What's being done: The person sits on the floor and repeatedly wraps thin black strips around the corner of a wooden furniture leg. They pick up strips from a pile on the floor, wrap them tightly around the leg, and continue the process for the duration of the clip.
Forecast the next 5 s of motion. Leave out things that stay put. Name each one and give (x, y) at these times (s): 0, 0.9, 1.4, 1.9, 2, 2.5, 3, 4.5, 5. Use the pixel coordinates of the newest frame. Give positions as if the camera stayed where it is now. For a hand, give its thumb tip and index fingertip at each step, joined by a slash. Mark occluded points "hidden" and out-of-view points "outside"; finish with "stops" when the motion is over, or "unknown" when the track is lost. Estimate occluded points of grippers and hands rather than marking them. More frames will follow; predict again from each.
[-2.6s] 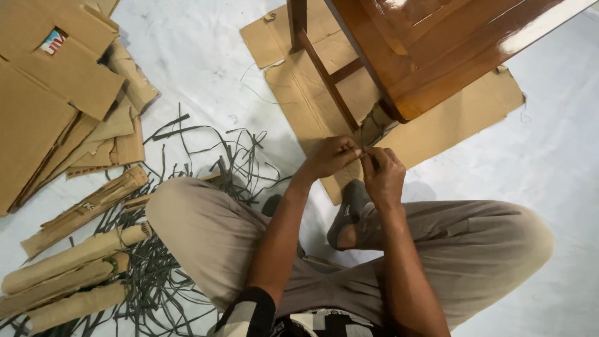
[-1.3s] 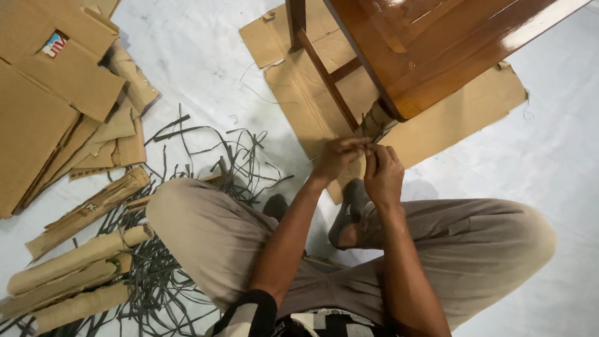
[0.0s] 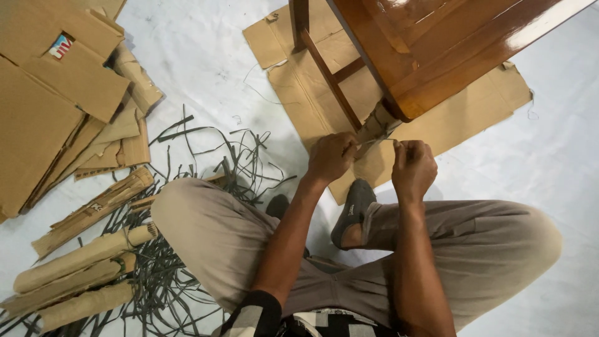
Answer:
left hand: (355, 149)/(356, 148) (356, 154)/(370, 148) (359, 160)/(373, 161) (344, 143)/(352, 139) (344, 141)/(351, 136) (352, 155)/(356, 154) (359, 160)/(361, 155) (366, 144)/(365, 141) (365, 152)/(367, 146)
right hand: (398, 144)/(403, 151) (392, 152)/(389, 152) (390, 148)/(387, 150) (391, 146)/(388, 147) (392, 145)/(390, 145) (376, 151)/(374, 144) (370, 148)/(369, 144) (374, 146)/(376, 146) (369, 152)/(373, 141)

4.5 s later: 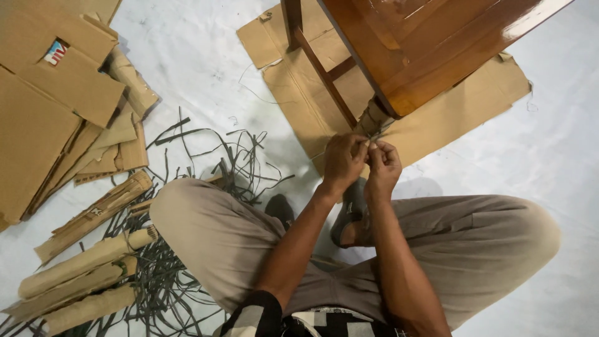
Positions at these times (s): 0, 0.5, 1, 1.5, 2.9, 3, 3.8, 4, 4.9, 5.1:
left hand: (366, 142)/(365, 139) (365, 150)/(367, 144) (365, 143)/(363, 135) (364, 143)/(366, 138) (378, 147)/(361, 136) (375, 146)/(361, 137) (319, 173)/(314, 167) (300, 177)/(297, 173) (263, 154)/(260, 151) (261, 142)/(261, 143)
right hand: (374, 144)/(377, 144) (369, 150)/(373, 139) (369, 148)/(369, 143) (366, 150)/(369, 142) (359, 158)/(361, 157) (357, 161)/(358, 161) (341, 174)/(344, 176) (326, 175)/(328, 177) (316, 179)/(319, 178) (316, 178)/(317, 176)

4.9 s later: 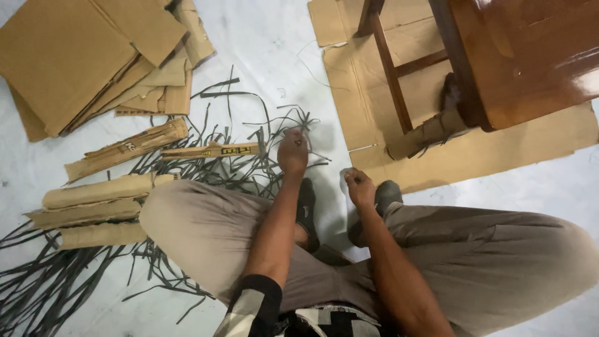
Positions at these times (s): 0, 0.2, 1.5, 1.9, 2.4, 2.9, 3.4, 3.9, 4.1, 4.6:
thin black tying strip: (301, 133) (304, 128) (392, 168) (397, 171) (408, 127) (405, 135) (433, 154) (416, 164) (413, 165) (409, 167)
left hand: (302, 139)/(299, 135) (305, 127)/(303, 128) (378, 146)/(377, 153) (398, 164)/(391, 170) (403, 131)/(409, 119) (402, 134)/(397, 133) (398, 155)/(396, 165) (407, 168)/(401, 169) (407, 169)/(399, 169) (400, 177)/(401, 172)
right hand: (346, 177)/(349, 176) (347, 175)/(348, 174) (405, 180)/(402, 186) (405, 180)/(401, 184) (475, 144)/(471, 155) (438, 139)/(437, 143) (442, 167)/(434, 171) (412, 175)/(408, 179) (404, 179)/(402, 182) (411, 173)/(413, 173)

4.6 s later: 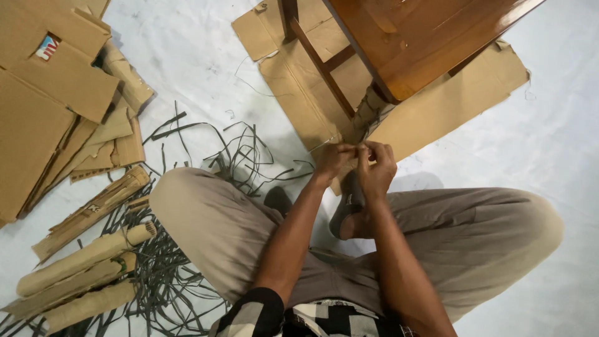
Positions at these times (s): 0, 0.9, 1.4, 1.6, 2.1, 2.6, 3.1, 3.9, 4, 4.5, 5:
left hand: (359, 154)/(359, 149) (351, 152)/(355, 148) (348, 153)/(348, 150) (349, 141)/(348, 149) (352, 138)/(350, 142) (352, 153)/(354, 141) (338, 146)/(339, 143) (339, 134)/(337, 133) (338, 133)/(336, 132) (345, 136)/(343, 138) (357, 146)/(356, 147)
right hand: (362, 146)/(364, 145) (359, 148)/(356, 145) (356, 152)/(353, 145) (354, 149)/(355, 148) (358, 147)/(360, 148) (353, 151)/(351, 149) (363, 147)/(365, 147) (378, 142)/(378, 147) (377, 145)/(375, 149) (378, 144)/(374, 147) (359, 153)/(358, 154)

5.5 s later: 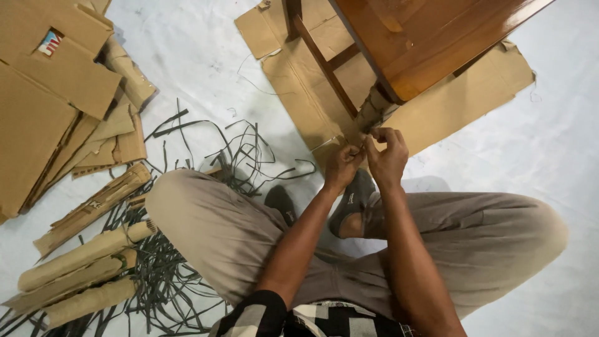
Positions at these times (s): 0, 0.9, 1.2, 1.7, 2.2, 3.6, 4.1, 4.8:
left hand: (367, 155)/(363, 154) (360, 160)/(360, 157) (362, 160)/(362, 157) (359, 158)/(357, 166) (351, 149)/(351, 147) (360, 150)/(360, 143) (351, 140)/(352, 140) (358, 135)/(360, 134)
right hand: (367, 137)/(374, 135) (365, 151)/(368, 150) (366, 146)/(367, 149) (368, 146)/(367, 143) (363, 147)/(364, 146) (363, 149)/(365, 153) (369, 149)/(371, 151) (364, 153)/(366, 157)

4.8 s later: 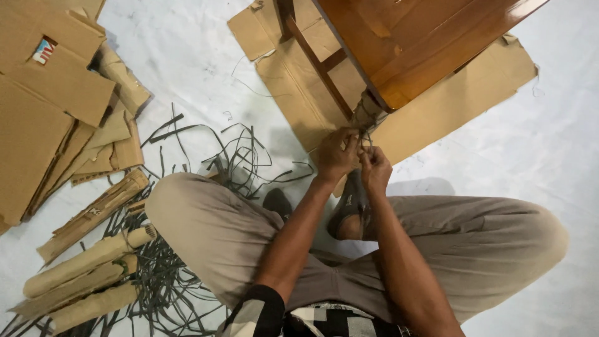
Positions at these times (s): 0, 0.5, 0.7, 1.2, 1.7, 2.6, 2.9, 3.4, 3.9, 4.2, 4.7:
thin black tying strip: (298, 177) (298, 177) (298, 177) (293, 170) (287, 161) (358, 160) (367, 157) (413, 138) (394, 124) (390, 124) hidden
left hand: (354, 135)/(356, 134) (326, 144)/(328, 135) (308, 151)/(307, 145) (275, 178)/(275, 172) (289, 164)/(290, 166) (354, 138)/(352, 141) (359, 146)/(356, 147) (358, 137)/(340, 114) (359, 140)/(346, 128) (362, 141)/(343, 110) (355, 144)/(342, 111)
right hand: (361, 152)/(363, 156) (359, 156)/(361, 157) (348, 160)/(349, 162) (308, 170)/(306, 166) (302, 171)/(309, 171) (364, 172)/(365, 174) (372, 169)/(373, 170) (418, 139)/(418, 144) (399, 121)/(398, 121) (380, 121)/(382, 130) (373, 114)/(380, 131)

